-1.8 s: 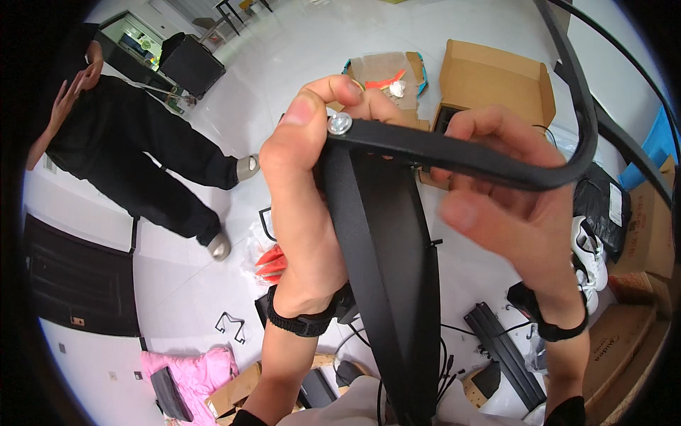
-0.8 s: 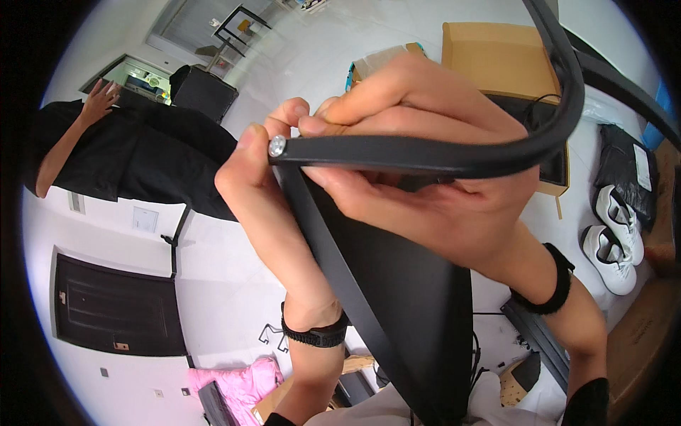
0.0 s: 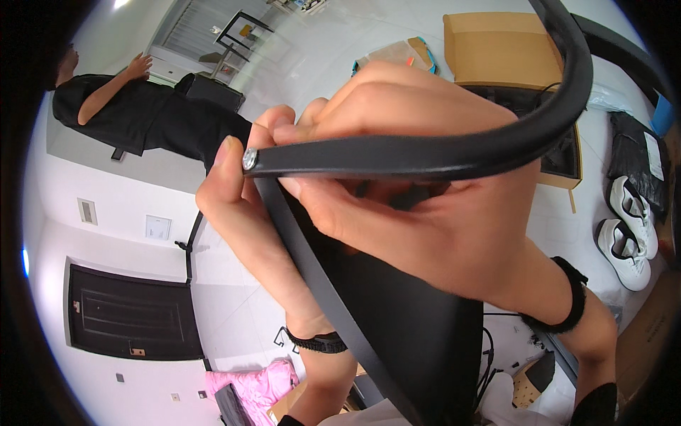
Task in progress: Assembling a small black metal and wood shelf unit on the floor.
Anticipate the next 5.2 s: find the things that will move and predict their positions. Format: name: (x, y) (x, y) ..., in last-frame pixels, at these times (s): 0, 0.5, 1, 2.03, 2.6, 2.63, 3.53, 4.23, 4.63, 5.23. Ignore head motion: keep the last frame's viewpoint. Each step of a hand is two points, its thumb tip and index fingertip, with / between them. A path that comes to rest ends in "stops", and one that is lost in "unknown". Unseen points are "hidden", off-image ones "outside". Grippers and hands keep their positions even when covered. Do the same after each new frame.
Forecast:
black metal side frame: (576, 69) (550, 64) (640, 95) (591, 64) (613, 83) (615, 83) (590, 78) (593, 80) (593, 89) (598, 93)
black shelf panel: (402, 317) (390, 319) (412, 323) (415, 342) (418, 334) (416, 336) (430, 356) (423, 352) (427, 341) (418, 350)
silver bolt: (250, 160) (233, 168) (262, 171) (267, 170) (286, 162) (285, 161) (262, 164) (257, 171) (267, 170) (265, 177)
left hand: (209, 138)/(283, 115) (193, 151)/(284, 127) (217, 134)/(285, 135) (240, 141)/(276, 105) (204, 158)/(294, 101) (203, 156)/(295, 94) (225, 136)/(297, 130) (211, 145)/(292, 118) (227, 137)/(297, 132) (221, 149)/(284, 156)
right hand: (314, 179)/(313, 156) (309, 172)/(308, 149) (308, 183)/(304, 149) (353, 153)/(313, 179) (351, 171)/(332, 188) (351, 175)/(336, 190) (337, 199)/(327, 260) (326, 162)/(341, 243) (346, 174)/(336, 227) (336, 162)/(325, 230)

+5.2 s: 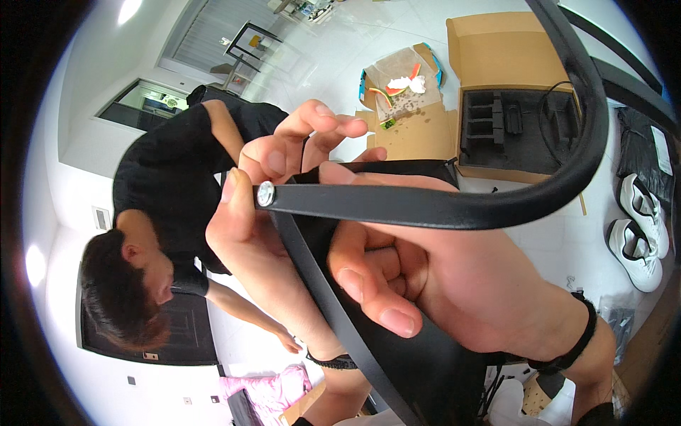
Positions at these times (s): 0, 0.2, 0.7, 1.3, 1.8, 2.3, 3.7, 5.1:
black metal side frame: (591, 91) (596, 92) (591, 87) (615, 84) hidden hidden hidden hidden
black shelf panel: (410, 357) (416, 355) (414, 358) (387, 338) (397, 325) (369, 326) (375, 373) (365, 381)
silver bolt: (266, 194) (270, 195) (265, 197) (250, 199) (313, 182) hidden (288, 194) hidden
left hand: (225, 169)/(282, 174) (227, 176)/(289, 175) (221, 177)/(286, 169) (191, 179)/(257, 170) (265, 172)/(321, 172) (238, 166)/(321, 169) (275, 201)/(300, 220) (257, 265)/(313, 270)
right hand: (329, 179)/(322, 242) (322, 197)/(314, 246) (331, 178)/(313, 224) (366, 167)/(355, 261) (494, 107)/(555, 189) unknown

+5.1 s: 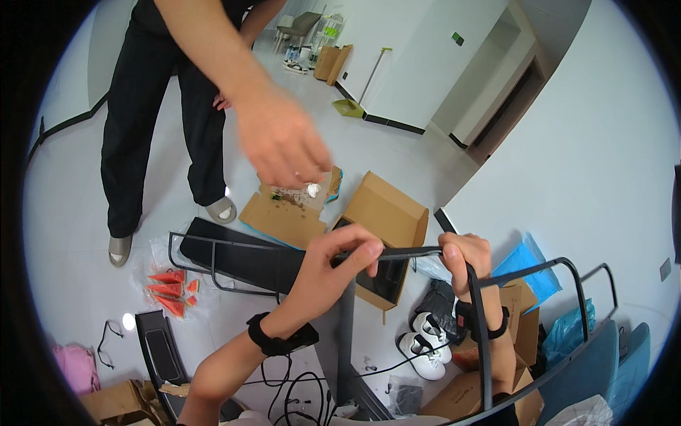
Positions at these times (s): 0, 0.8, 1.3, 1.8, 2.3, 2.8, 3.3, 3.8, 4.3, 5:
black metal side frame: (527, 272) (496, 312) (496, 295) (502, 302) (481, 304) (484, 313) (472, 315) (469, 315) stops
silver bolt: hidden hidden hidden hidden hidden (366, 241) (347, 246) (356, 245) (363, 253) (368, 259)
left hand: (375, 247)/(378, 259) (377, 245)/(372, 267) (378, 249)/(362, 270) (359, 236)/(353, 265) (352, 238)/(348, 224) (358, 245)/(361, 231) (338, 251)/(344, 235) (348, 252)/(352, 236) (348, 262)/(360, 249) (358, 268)/(364, 246)
right hand: (444, 246)/(458, 262) (422, 242)/(428, 264) (434, 233)/(430, 254) (437, 219)/(442, 230) (409, 211)/(404, 195) (421, 259)/(428, 245) (410, 274)/(428, 279) (409, 277)/(423, 282) (409, 278)/(424, 284) (413, 280)/(426, 287)

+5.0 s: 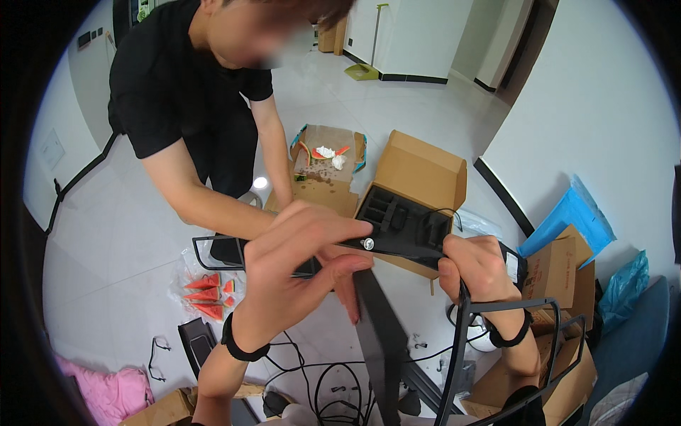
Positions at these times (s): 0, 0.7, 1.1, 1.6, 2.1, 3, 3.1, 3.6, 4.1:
black metal side frame: (511, 305) (524, 311) (522, 314) (515, 313) (516, 311) (510, 309) (510, 310) (522, 297) (522, 271)
black shelf panel: (380, 330) (380, 330) (380, 330) (380, 330) (380, 330) (380, 330) (380, 330) (380, 330) (359, 290)
silver bolt: (368, 244) (362, 248) (359, 240) (355, 231) hidden hidden hidden (393, 199) (396, 174)
left hand: (359, 257)/(358, 229) (363, 256)/(362, 241) (368, 255)/(360, 246) (337, 227)/(352, 219) (349, 224)/(361, 207) (345, 231)/(362, 214) (344, 234)/(363, 219) (364, 243)/(345, 157) (369, 228)/(383, 199)
right hand: (441, 258)/(458, 266) (444, 262)/(465, 268) (444, 263)/(464, 271) (443, 251)/(463, 264) (450, 248)/(467, 261) (446, 252)/(463, 266) (446, 253)/(464, 267) (462, 234)/(479, 252) (456, 207)/(473, 227)

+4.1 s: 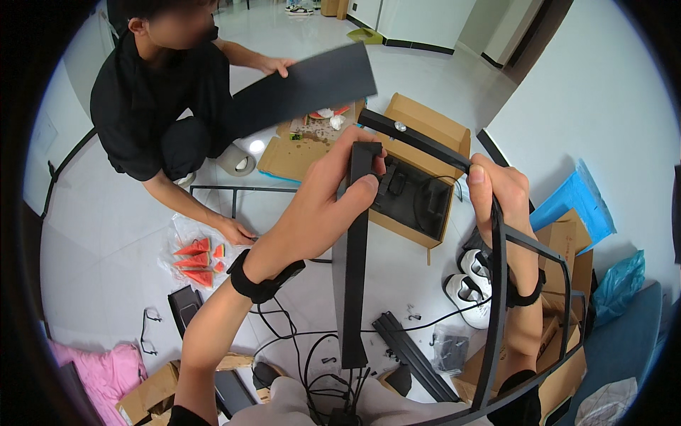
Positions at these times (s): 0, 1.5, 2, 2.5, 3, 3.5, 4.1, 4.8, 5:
black metal side frame: (535, 247) (536, 259) (551, 289) (506, 263) (513, 274) (543, 267) (303, 275) (44, 202) (121, 184)
black shelf panel: (353, 256) (376, 257) (383, 237) (389, 220) (403, 229) (355, 235) stops
left hand: (368, 184)/(384, 153) (407, 124)/(406, 153) (431, 127)/(424, 149) (476, 137)/(461, 148) (490, 141)/(475, 155) (381, 267)/(351, 187) (110, 350)/(130, 299) unknown
right hand: (467, 167)/(484, 193) (472, 172)/(485, 191) (484, 178)/(490, 197) (490, 197)/(491, 196) (501, 200)/(503, 204) (550, 182)/(544, 188) (551, 117)/(559, 149) (521, 6)/(585, 55) (650, 86)/(642, 135)

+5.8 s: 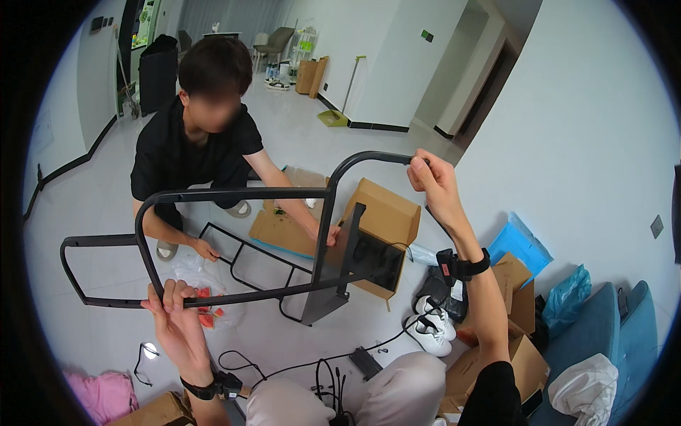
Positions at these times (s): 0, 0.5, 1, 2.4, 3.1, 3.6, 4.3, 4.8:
black metal side frame: (234, 194) (265, 184) (272, 212) (149, 243) (204, 242) (199, 264) (237, 259) (239, 261)
left hand: (150, 295)/(157, 306) (152, 254)/(157, 261) (151, 276)/(154, 283) (128, 288)/(128, 294) (145, 310)/(146, 320) (139, 322)/(145, 329) (142, 324)/(149, 328) (152, 328)/(157, 330)
right hand: (412, 160)/(418, 182) (382, 177)/(399, 197) (403, 198)/(405, 218) (387, 374)/(391, 372) (379, 352)/(383, 352) (397, 325)/(395, 329) (367, 244)/(368, 233) (363, 244)/(362, 233)

